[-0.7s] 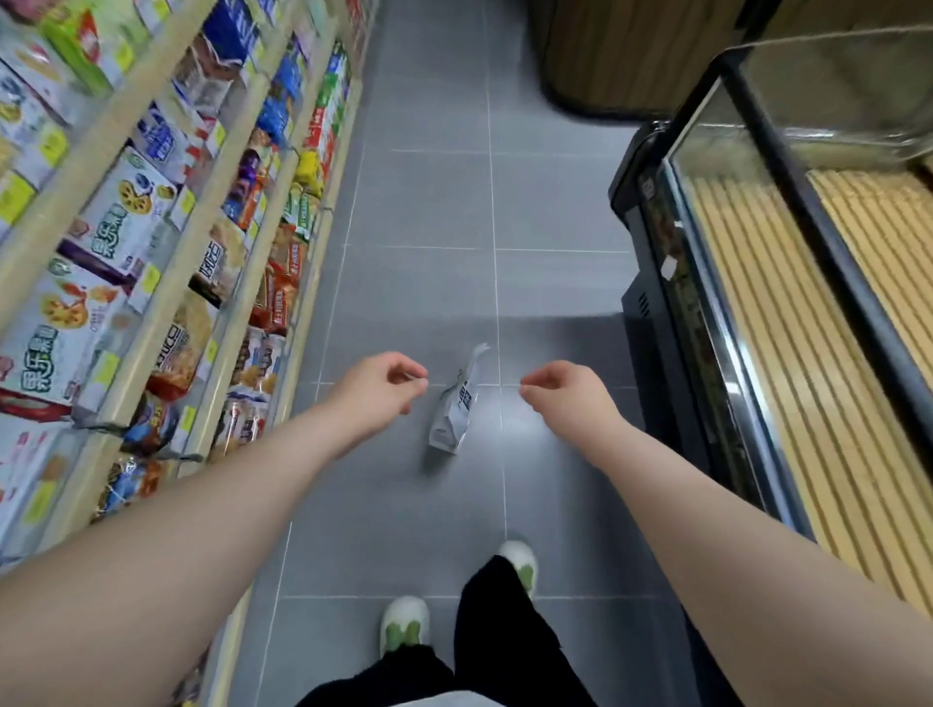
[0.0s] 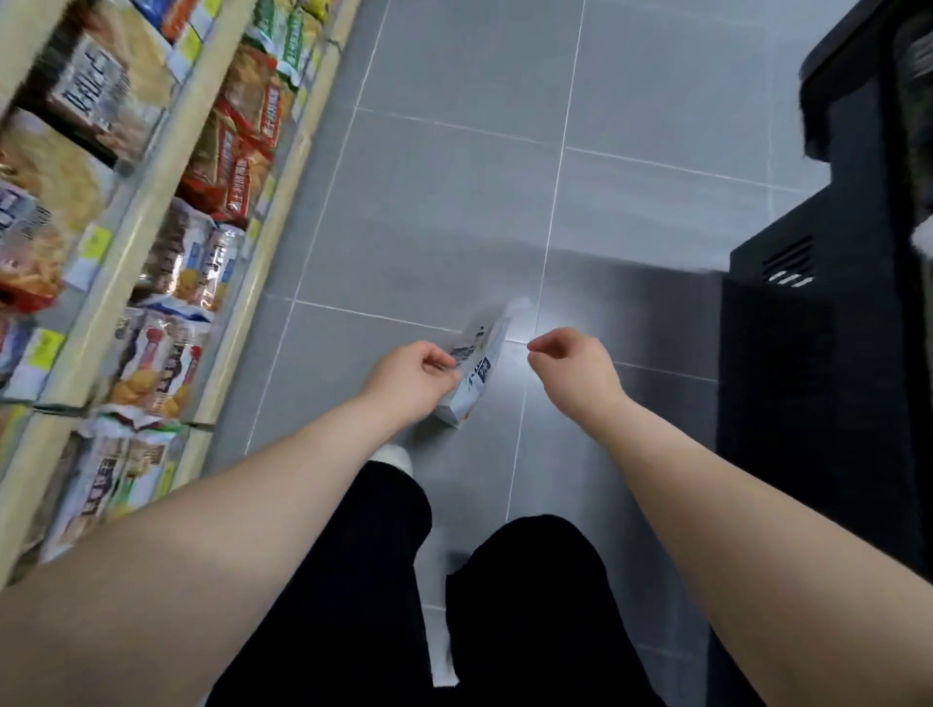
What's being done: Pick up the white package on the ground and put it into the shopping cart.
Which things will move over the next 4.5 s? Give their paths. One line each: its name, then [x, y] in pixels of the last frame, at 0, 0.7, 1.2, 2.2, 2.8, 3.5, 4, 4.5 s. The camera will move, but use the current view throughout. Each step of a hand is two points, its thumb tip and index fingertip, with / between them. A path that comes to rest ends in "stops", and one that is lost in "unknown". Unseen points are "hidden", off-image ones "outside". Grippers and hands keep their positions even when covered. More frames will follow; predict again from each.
white snack package: [474, 370] [463, 380] [457, 342] [509, 294] [708, 312] hidden hidden hidden
left hand: [462, 373]/[455, 368] [449, 361]/[463, 352] [451, 333]/[447, 331] [468, 239]/[469, 249] outside/[699, 52] unknown
right hand: [539, 352]/[527, 346] [480, 356]/[465, 333] [490, 285]/[485, 284] [573, 270]/[565, 288] outside unknown

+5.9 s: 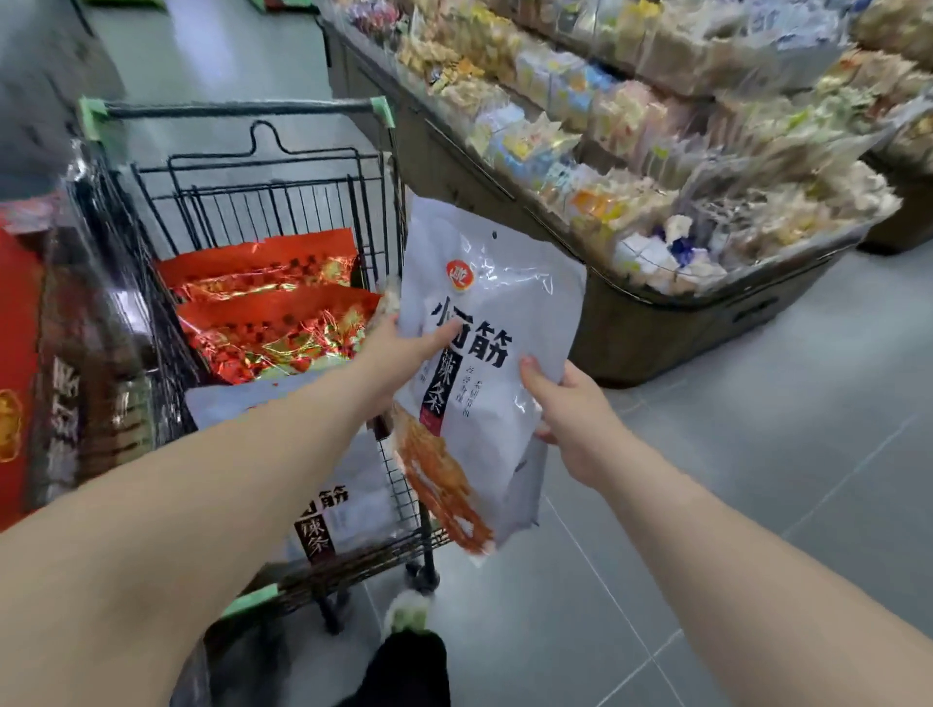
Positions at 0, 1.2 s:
white snack package: [474, 372] [412, 431]
left hand: [467, 310]/[411, 307] [410, 418]/[385, 396]
right hand: [520, 354]/[511, 353] [420, 493]/[426, 442]

